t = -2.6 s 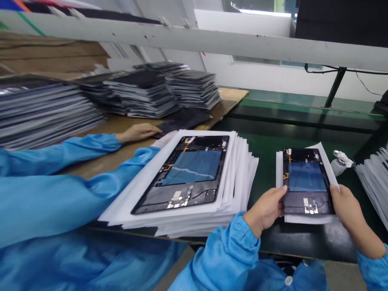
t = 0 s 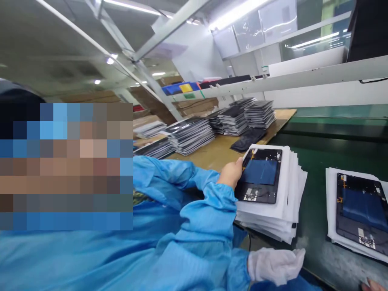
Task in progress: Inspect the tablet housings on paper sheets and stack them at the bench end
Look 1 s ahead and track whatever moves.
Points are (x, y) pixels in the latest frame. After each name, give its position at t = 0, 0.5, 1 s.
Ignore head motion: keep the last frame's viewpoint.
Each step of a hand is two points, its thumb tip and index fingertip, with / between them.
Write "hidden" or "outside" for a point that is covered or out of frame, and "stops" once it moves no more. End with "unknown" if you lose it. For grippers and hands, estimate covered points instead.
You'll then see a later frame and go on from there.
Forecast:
left hand: (242, 158)/(243, 167) (349, 206)/(349, 211) (333, 204)/(332, 211)

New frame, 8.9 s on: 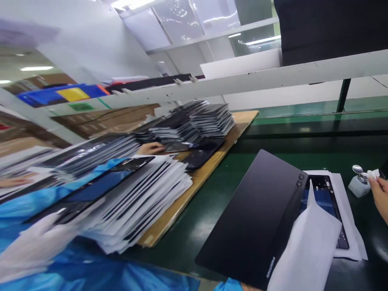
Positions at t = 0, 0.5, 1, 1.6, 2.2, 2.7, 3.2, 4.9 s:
black tablet housing: (326, 204) (326, 204) (326, 204) (326, 204) (309, 199) (307, 191) (309, 211) (298, 252)
white paper sheet: hidden hidden hidden (253, 229) hidden hidden (249, 188) (249, 188)
right hand: (371, 182)/(371, 183) (362, 173)/(364, 177) (343, 217)/(345, 214) (355, 237)/(355, 239) (333, 206)/(335, 204) (329, 206)/(330, 206) (356, 233)/(326, 219) (327, 272)/(323, 270)

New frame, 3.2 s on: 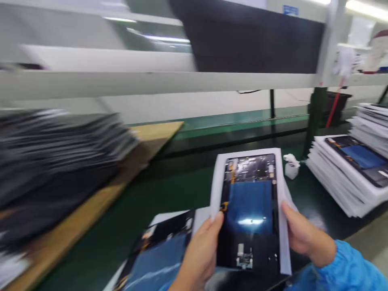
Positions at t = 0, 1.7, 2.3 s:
black tablet housing: (250, 210) (249, 260) (160, 286)
right hand: (278, 204)/(262, 207) (271, 254)/(273, 259) (265, 263)/(272, 261)

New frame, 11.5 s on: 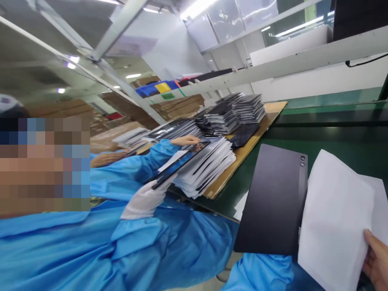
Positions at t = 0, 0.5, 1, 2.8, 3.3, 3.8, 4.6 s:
black tablet housing: hidden hidden (324, 231) (290, 166) stops
black tablet housing: hidden hidden hidden outside outside (368, 198) (348, 206)
white paper sheet: (336, 218) (346, 230) (357, 234) (301, 168) stops
right hand: (360, 231)/(356, 229) (374, 232)/(371, 230) (356, 225)/(352, 228) outside unknown

